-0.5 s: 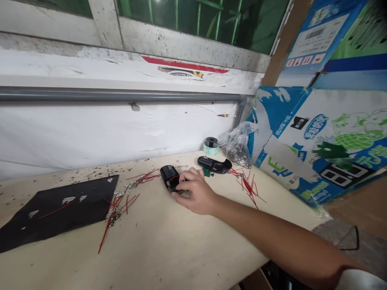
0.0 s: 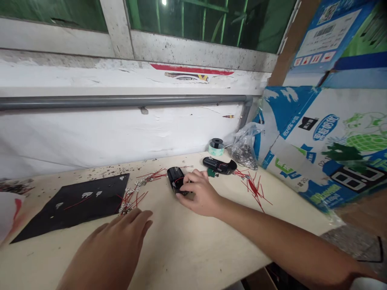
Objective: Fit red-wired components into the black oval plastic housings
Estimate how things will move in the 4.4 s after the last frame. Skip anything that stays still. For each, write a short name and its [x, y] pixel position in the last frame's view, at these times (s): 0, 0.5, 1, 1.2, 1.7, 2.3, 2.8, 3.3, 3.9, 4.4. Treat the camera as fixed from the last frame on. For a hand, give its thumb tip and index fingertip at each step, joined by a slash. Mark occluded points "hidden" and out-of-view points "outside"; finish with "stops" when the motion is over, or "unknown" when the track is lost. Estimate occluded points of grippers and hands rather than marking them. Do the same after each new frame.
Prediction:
red wire with metal contact: hidden [158, 168] [151, 161] [151, 161] [156, 169] [160, 170] [158, 171] [160, 171] [156, 169] [160, 167]
right hand: [177, 195]/[182, 198] [174, 204]/[177, 199] [173, 163]/[171, 167] [159, 165]/[157, 168] [161, 169]/[160, 176] [159, 173]/[166, 174] [160, 172]/[166, 178] [162, 169]/[166, 172] [158, 171]/[159, 175] [161, 168]/[164, 171]

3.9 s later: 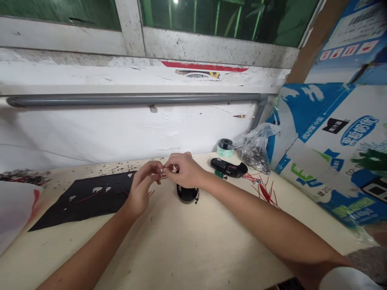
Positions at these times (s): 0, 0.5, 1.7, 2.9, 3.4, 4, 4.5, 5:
red wire with metal contact: [164, 168] [168, 167] [162, 171] [169, 171] [170, 173] [170, 174] [172, 173] [173, 174]
red wire with metal contact: [168, 168] [172, 164] [183, 156] [191, 167] [191, 168] [190, 168] hidden hidden
left hand: [159, 175]/[163, 170] [163, 177]/[169, 167] [162, 174]/[163, 172] [167, 181]/[171, 179] [170, 180]/[171, 179] [164, 177]/[168, 175] [164, 175]/[169, 174] [169, 177]/[173, 177]
right hand: [166, 171]/[167, 175] [169, 168]/[172, 171] [185, 157]/[177, 156] [198, 167]/[196, 168] [196, 169]/[194, 169] [194, 170]/[190, 168] [190, 173]/[185, 172] [180, 179]/[181, 174]

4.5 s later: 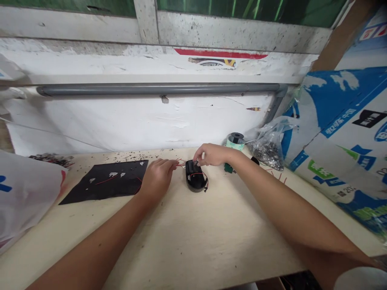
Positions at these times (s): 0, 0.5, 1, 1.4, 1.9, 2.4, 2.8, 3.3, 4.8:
black oval plastic housing: [195, 176] [194, 176] [194, 175] [195, 179] [192, 182] [192, 182] [190, 183] [190, 182] [182, 188]
right hand: [199, 164]/[194, 163] [189, 168]/[190, 164] [184, 167]/[186, 162] [184, 171]/[186, 164] [182, 173]/[185, 166] [182, 173]/[185, 167] [183, 172]/[184, 168] [184, 170]/[187, 167] [183, 172]/[185, 173]

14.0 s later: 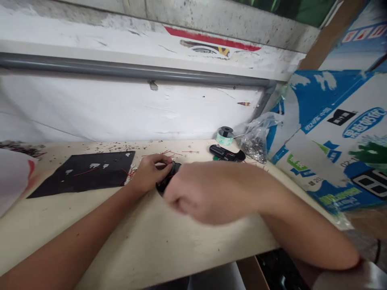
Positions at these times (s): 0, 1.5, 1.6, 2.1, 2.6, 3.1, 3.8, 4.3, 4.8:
black oval plastic housing: [167, 177] [171, 183] [171, 181] [179, 169] [178, 169] [178, 171] stops
left hand: [174, 165]/[172, 165] [173, 165]/[173, 165] [173, 165]/[173, 164] [172, 158]/[171, 156] [173, 159]/[176, 157] [174, 158]/[180, 159] [176, 162]/[177, 161] [177, 163]/[179, 163] [177, 164]/[177, 166]
right hand: [196, 190]/[199, 205] [176, 171]/[180, 167] [176, 170]/[181, 164] [182, 156]/[186, 150] [183, 156]/[186, 150] [181, 158]/[183, 152] stops

